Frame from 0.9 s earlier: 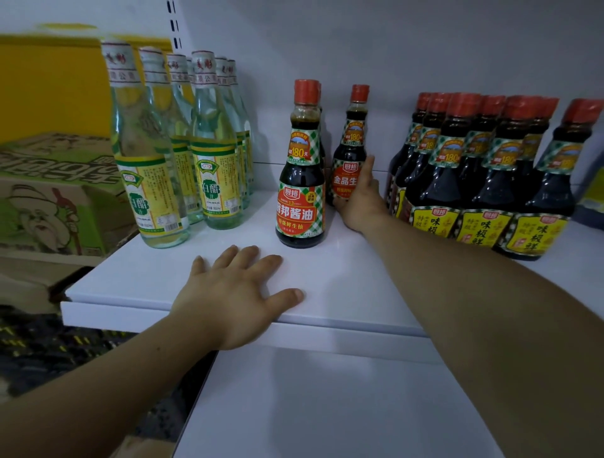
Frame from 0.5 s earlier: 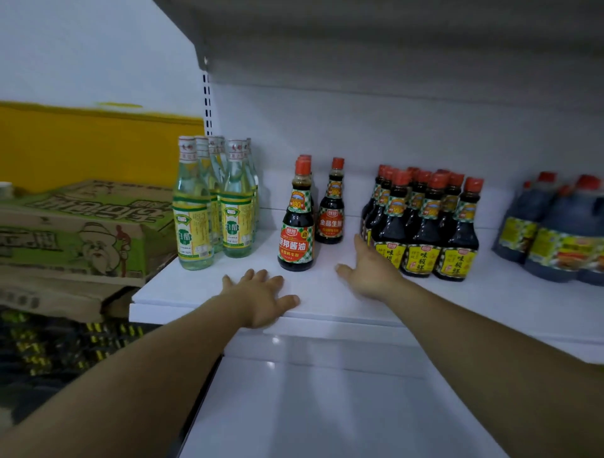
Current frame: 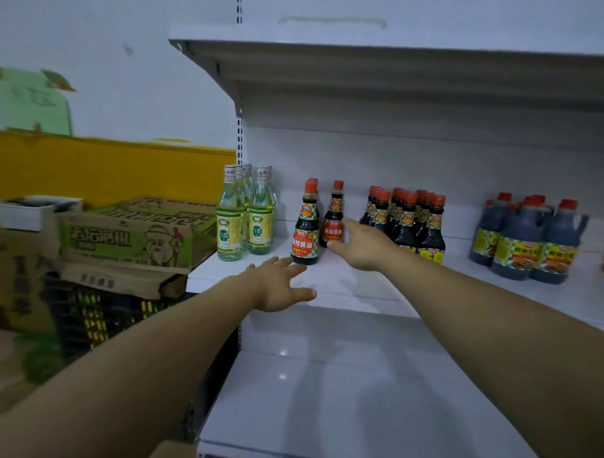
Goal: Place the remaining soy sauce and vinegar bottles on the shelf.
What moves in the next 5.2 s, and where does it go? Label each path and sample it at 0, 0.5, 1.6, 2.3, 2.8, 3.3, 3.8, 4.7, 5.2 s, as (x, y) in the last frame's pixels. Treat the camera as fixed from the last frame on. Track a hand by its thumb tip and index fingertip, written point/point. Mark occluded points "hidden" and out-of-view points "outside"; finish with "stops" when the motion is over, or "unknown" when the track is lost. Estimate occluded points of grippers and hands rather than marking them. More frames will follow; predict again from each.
clear white vinegar bottle with yellow-green label: hidden hidden outside outside outside outside outside (182, 186) (250, 208)
left hand: (315, 290)/(305, 260) (254, 294)/(238, 254) outside outside outside outside outside (199, 271)/(156, 190) (256, 268)/(229, 210)
right hand: (327, 240)/(338, 219) (248, 232)/(263, 201) outside outside outside outside outside (141, 143)/(193, 102) (236, 201)/(260, 154)

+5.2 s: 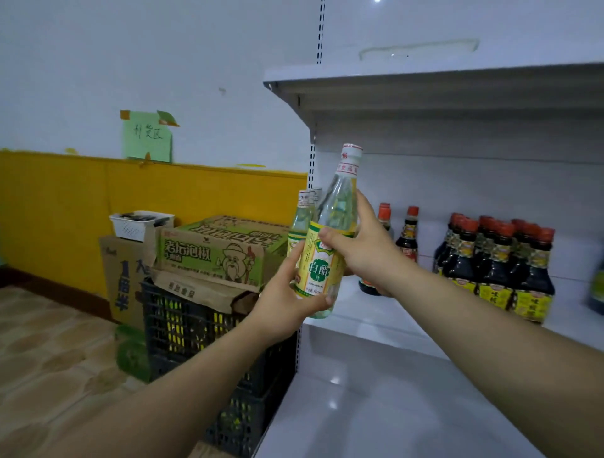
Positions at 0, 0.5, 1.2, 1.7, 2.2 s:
clear white vinegar bottle with yellow-green label: (329, 238) (340, 255) (327, 245) stops
left hand: (334, 301)/(309, 239) (310, 292)/(302, 274) (308, 297)/(302, 283) stops
right hand: (317, 232)/(343, 185) (331, 250)/(351, 216) (316, 246)/(341, 222) (314, 243)/(338, 221) (311, 266)/(342, 232)

